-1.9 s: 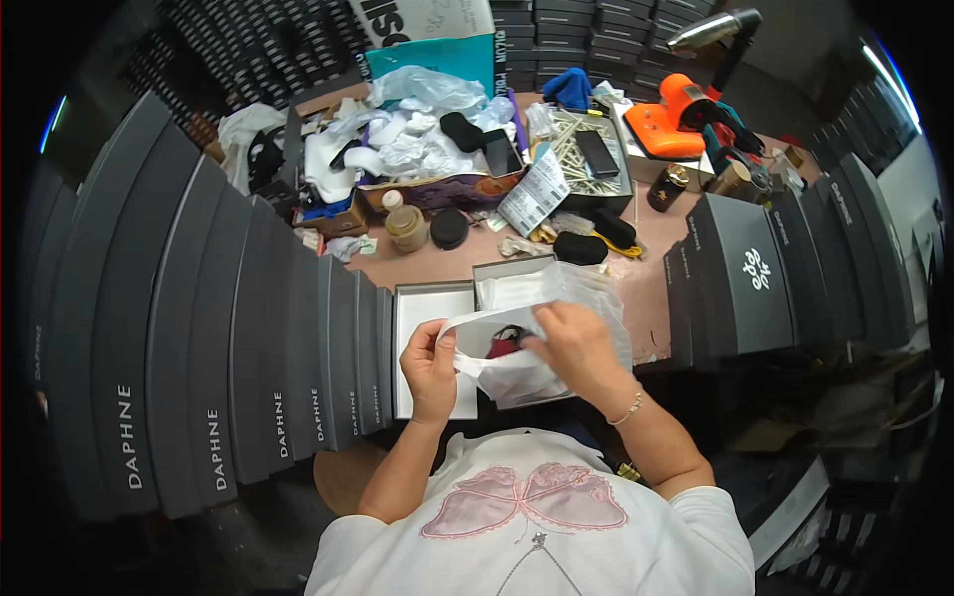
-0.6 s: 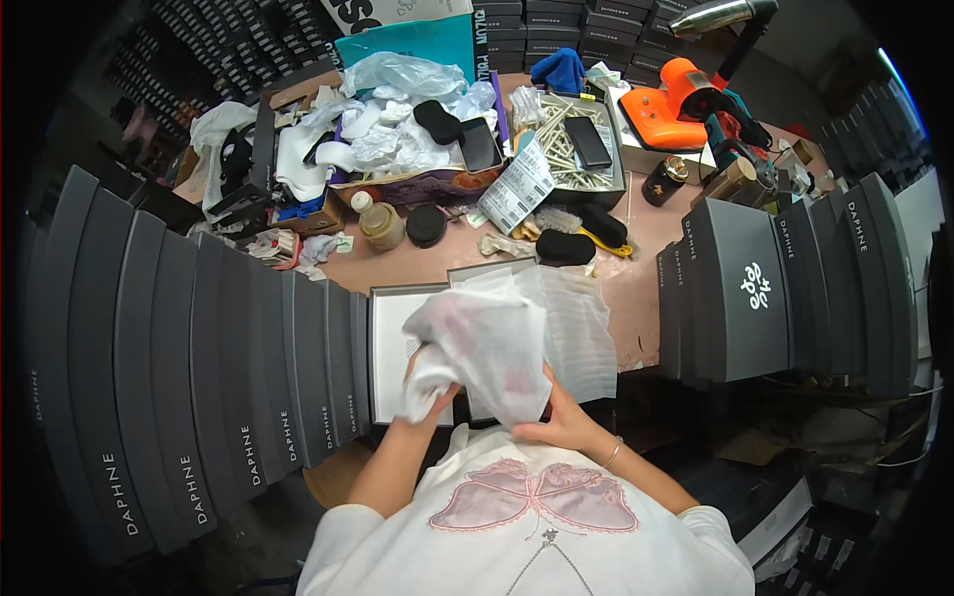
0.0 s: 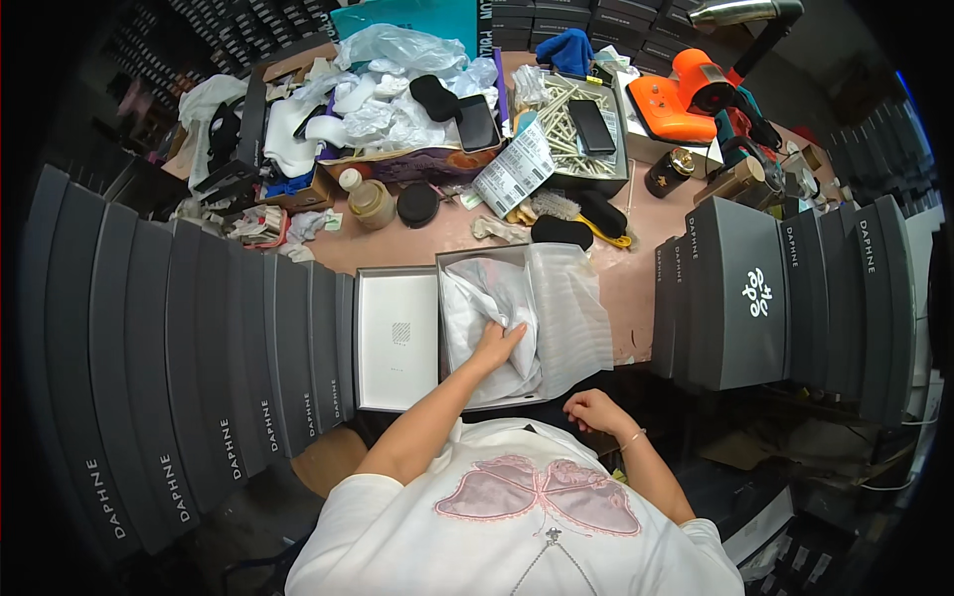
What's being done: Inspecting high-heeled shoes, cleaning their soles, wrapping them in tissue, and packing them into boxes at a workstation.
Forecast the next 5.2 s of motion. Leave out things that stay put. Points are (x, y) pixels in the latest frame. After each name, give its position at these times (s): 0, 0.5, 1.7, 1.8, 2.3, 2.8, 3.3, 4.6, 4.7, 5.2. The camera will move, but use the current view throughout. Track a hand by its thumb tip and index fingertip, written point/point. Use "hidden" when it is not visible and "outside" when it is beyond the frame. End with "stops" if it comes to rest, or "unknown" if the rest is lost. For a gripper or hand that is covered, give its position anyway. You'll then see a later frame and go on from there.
ribbed white wrapping sheet: (571, 317) (475, 310) (433, 302) hidden hidden hidden hidden hidden hidden hidden
wide gray shoebox base: (490, 328) (490, 328) (496, 337) (490, 331) (480, 349) (536, 308) (713, 544) (405, 221) (369, 158) (325, 124)
gray shoebox lid with large white logo: (398, 338) (398, 338) (503, 328) (493, 324) (477, 341) (537, 296) (723, 551) (385, 181) (348, 127) (315, 96)
left hand: (521, 330)/(508, 321) (499, 379)/(481, 350) (453, 357)/(446, 341) (458, 341)/(450, 331) (440, 372)/(444, 357) (454, 371)/(459, 308) (574, 454)/(609, 418) (387, 407)/(396, 380) (394, 408)/(395, 384) (414, 426)/(404, 412)
right hand: (565, 397)/(562, 405) (483, 347)/(473, 329) (532, 322)/(546, 309) (524, 319)/(536, 315) (516, 363)/(529, 324) (575, 417)/(610, 345) (650, 591)/(659, 565) (476, 223)/(455, 219) (425, 143)/(414, 149) (348, 71)/(364, 58)

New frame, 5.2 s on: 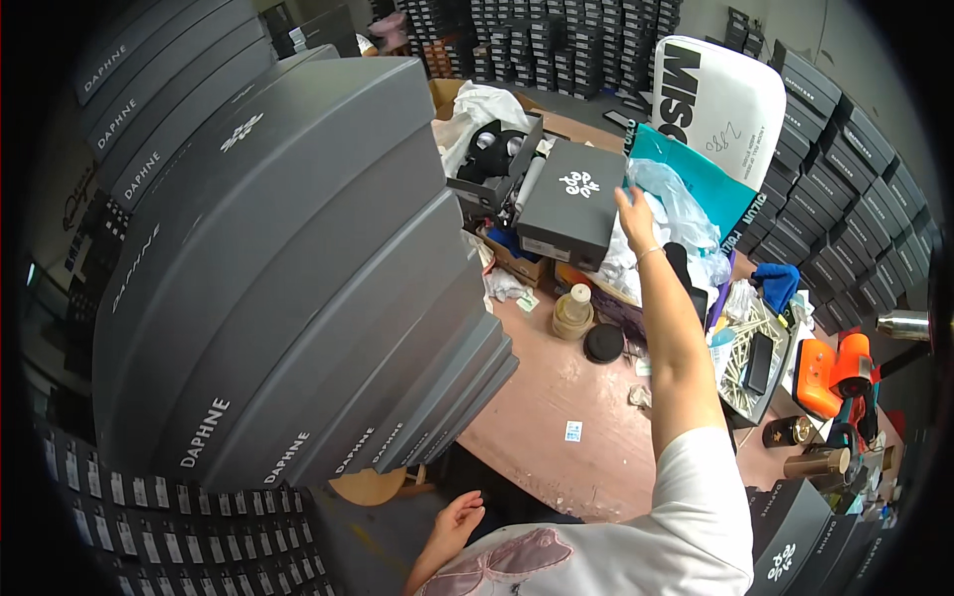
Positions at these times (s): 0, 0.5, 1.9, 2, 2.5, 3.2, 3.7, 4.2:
wide gray shoebox base: (568, 218) hidden (549, 211) stops
gray shoebox lid with large white logo: (575, 188) hidden (555, 187) stops
narrow gray shoebox base: (261, 276) (261, 276) (563, 517) (566, 511) (574, 477) (591, 465) stops
gray DAPHNE lid with small logo: (186, 204) (186, 204) (584, 469) (587, 463) (584, 438) (563, 440) stops
blue-backed strip of barcode labels: (721, 355) (721, 355) (721, 355) (721, 355) (721, 355) (689, 367) (709, 378) (717, 379)
left hand: (479, 509)/(476, 492) (455, 519)/(455, 497) (519, 464)/(552, 461) (524, 460)/(556, 459) (555, 449)/(554, 410) (697, 385)/(700, 351) (694, 382)/(693, 371) (711, 363)/(710, 355)
right hand: (616, 191)/(631, 185) (181, 452)/(103, 446) (596, 557)/(602, 513) (597, 556)/(604, 512) (619, 508)/(648, 457) (697, 367)/(713, 356) (697, 398)/(709, 383) (714, 407)/(708, 399)

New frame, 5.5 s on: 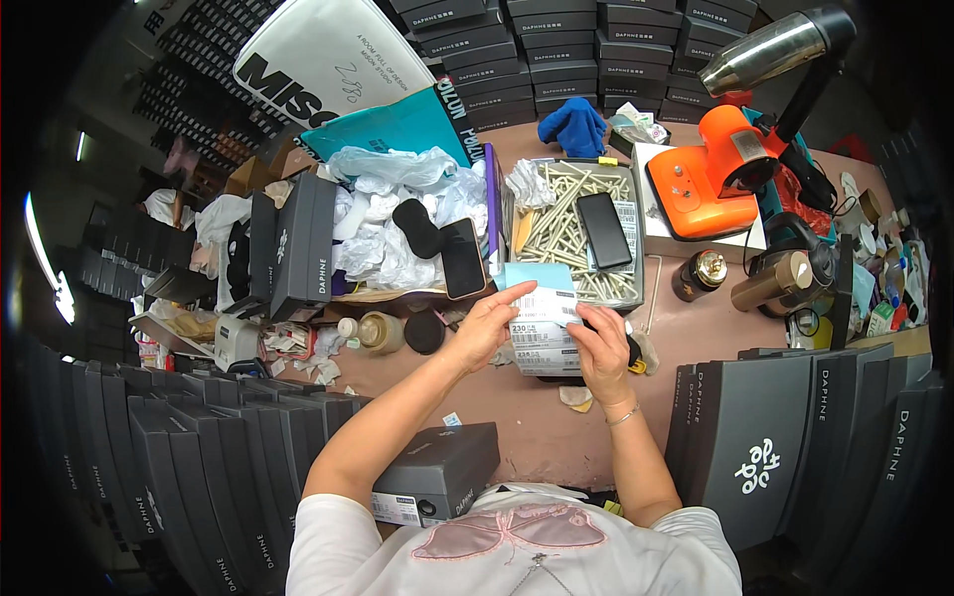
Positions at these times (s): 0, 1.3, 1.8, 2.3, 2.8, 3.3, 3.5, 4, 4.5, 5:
narrow gray shoebox base: (432, 478) (432, 478) (432, 478) (446, 485) (424, 511) (405, 514) (396, 526) (386, 527) (412, 515) (412, 514)
gray DAPHNE lid with small logo: (432, 450) (432, 450) (432, 450) (418, 408) (422, 443) (418, 463) (408, 469) (397, 482) (420, 472) (418, 473)
blue-backed strip of barcode labels: (543, 319) (567, 300) stops
white 230 barcode label: (544, 305) (493, 499) (464, 588) outside (481, 569) (435, 511) (405, 513) (411, 505) (415, 517) (413, 517)
left hand: (518, 309)/(535, 285) (460, 505)/(466, 496) (392, 530)/(380, 501) (394, 453)/(378, 425) (400, 513)/(378, 458) (382, 543)/(375, 468) (364, 538)/(380, 498) (340, 514)/(350, 498) (387, 524)/(375, 478) (397, 519)/(374, 478)
right hand: (576, 334)/(574, 326) (530, 513)/(542, 507) (498, 594)/(503, 595) outside/(511, 591) (504, 571)/(506, 567) (447, 514)/(453, 506) (420, 515)/(425, 501) (421, 505)/(426, 498) (422, 509)/(429, 505) (425, 506)/(434, 503)

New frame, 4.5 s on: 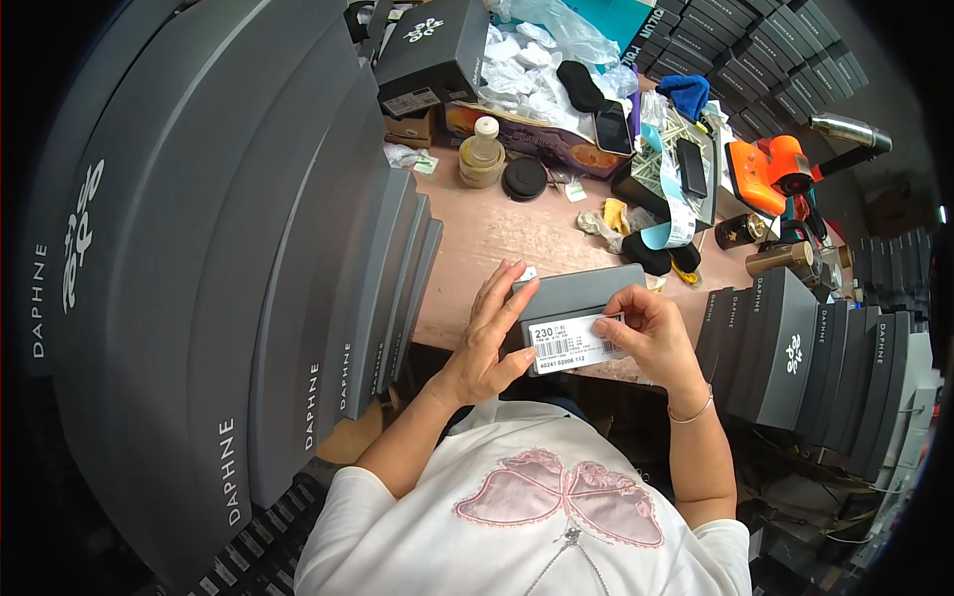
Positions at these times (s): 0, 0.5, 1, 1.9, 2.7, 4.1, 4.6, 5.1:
narrow gray shoebox base: (581, 334) (582, 333) (580, 334) (578, 330) (585, 329) (582, 296) stops
gray DAPHNE lid with small logo: (577, 289) (579, 286) (579, 287) (581, 287) (591, 306) (492, 277) stops
white 230 barcode label: (575, 341) (576, 340) (574, 342) (566, 341) (570, 401) hidden hidden hidden
blush high heel with pearl strap: hidden hidden hidden hidden hidden (566, 270) (542, 285) (531, 243)
blush high heel with pearl strap: hidden hidden hidden hidden hidden (573, 323) (573, 323) (557, 304)
soft white tissue wrap: hidden hidden hidden hidden hidden (595, 243) (593, 266) (610, 226)
left hand: (529, 354)/(534, 283) (537, 350)/(535, 282) (543, 352)/(534, 283) (537, 343)/(529, 281) (527, 346)/(533, 328) (549, 285)/(559, 267) (568, 278)/(571, 275) (536, 240)/(535, 243)
right hand: (599, 325)/(609, 319) (598, 323)/(609, 319) (598, 325)/(609, 321) (593, 325)/(607, 315) (621, 387)/(630, 326) (599, 255)/(599, 248) (631, 309)/(644, 286) (570, 350)/(574, 332)

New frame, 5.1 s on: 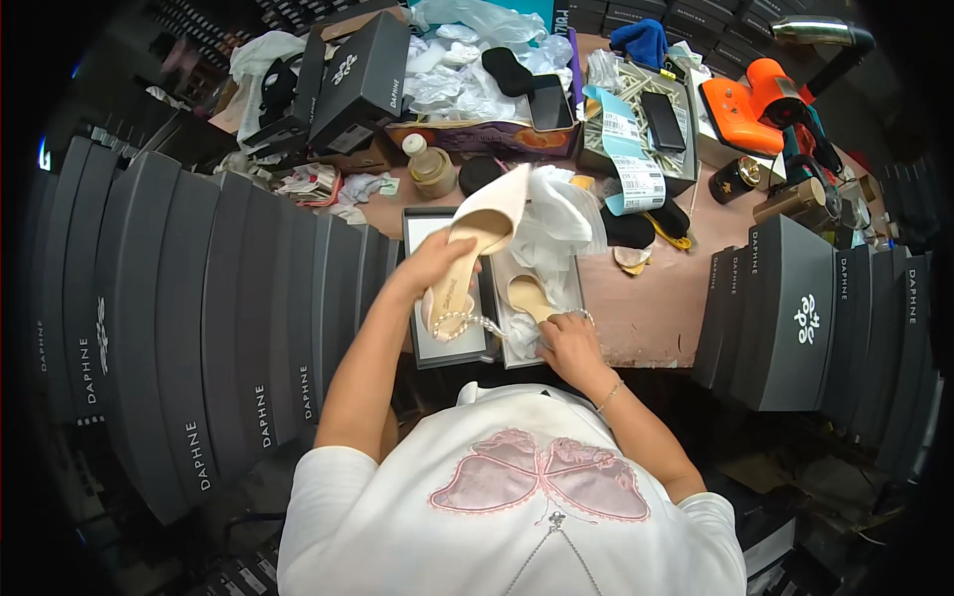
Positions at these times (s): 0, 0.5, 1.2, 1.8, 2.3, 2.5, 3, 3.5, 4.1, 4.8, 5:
blush high heel with pearl strap: (475, 246) (454, 281) (469, 303) (538, 298) (529, 301) (507, 305) (498, 304) (516, 327) (459, 287) stops
blush high heel with pearl strap: (529, 298) (548, 277) (624, 274) (624, 274) (624, 274) (624, 274) (624, 274) (624, 274) (573, 247) (528, 277) (531, 278)
crumpled white paper wad: (520, 337) (520, 337) (530, 325) (572, 304) (549, 320) (527, 333) (495, 305) (532, 297) hidden hidden hidden
left hand: (477, 243)/(483, 245) (453, 290)/(464, 290) (468, 311)/(479, 312) (545, 308)/(542, 290) (532, 314)/(528, 288) (513, 316)/(517, 299) (476, 306)/(502, 297) (511, 327)/(522, 328) (578, 325)/(589, 299) (531, 344)/(540, 321) (528, 334)/(534, 321)
right hand: (546, 344)/(548, 324) (588, 326)/(590, 315) (539, 340)/(538, 318) (583, 304)/(578, 283) (557, 312)/(553, 299) (535, 353)/(531, 310) (495, 335)/(501, 314) (530, 325)/(562, 251) (601, 335)/(598, 313) (546, 350)/(545, 318) (555, 342)/(558, 322)

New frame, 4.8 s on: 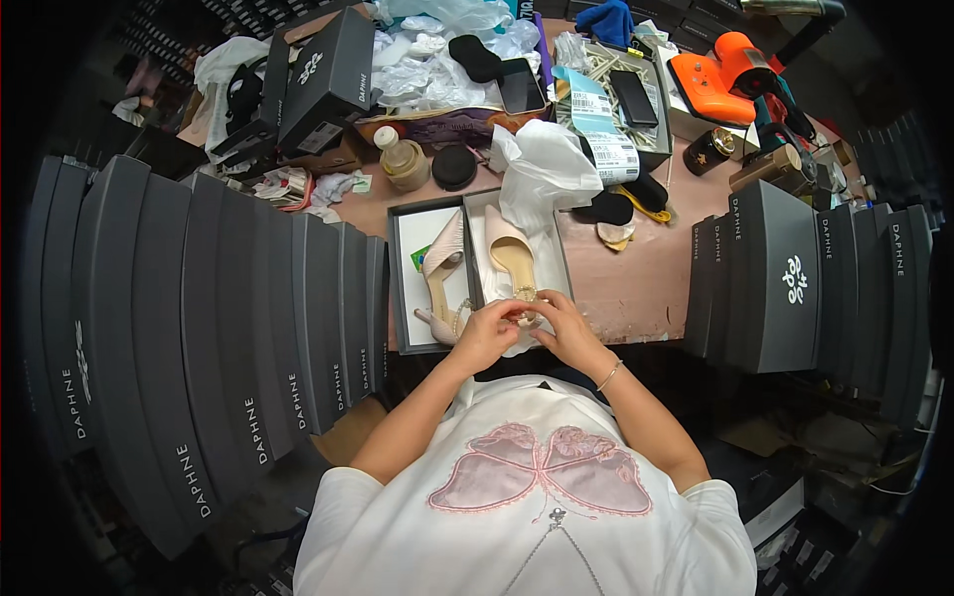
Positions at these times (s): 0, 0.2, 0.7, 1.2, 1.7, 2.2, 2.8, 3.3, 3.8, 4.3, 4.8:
blush high heel with pearl strap: (511, 261) (514, 261) (508, 264) (509, 265) (507, 268) (510, 267) (508, 273) (510, 271) (511, 273) (514, 284) (517, 276)
black smartphone with pale edge: (520, 86) (520, 86) (520, 86) (520, 86) (520, 86) (520, 86) (520, 86) (520, 86) (520, 86) (511, 101) (507, 107)
left hand: (520, 328)/(526, 303) (516, 319)/(520, 304) (519, 312)/(513, 301) (508, 320)/(507, 304) (509, 310)/(515, 309) (518, 325)/(520, 323) (545, 340)/(534, 296) (511, 317)/(503, 299) (512, 269)/(524, 268) (516, 286)/(533, 289) (520, 277)/(534, 281)
right hand: (536, 332)/(532, 301) (544, 323)/(546, 303) (527, 335)/(524, 320) (538, 325)/(539, 313) (529, 344)/(535, 324) (532, 330)/(533, 322) (577, 319)/(579, 312) (545, 303)/(543, 283) (538, 368)/(529, 349) (522, 93)/(518, 86) (525, 82)/(524, 62)

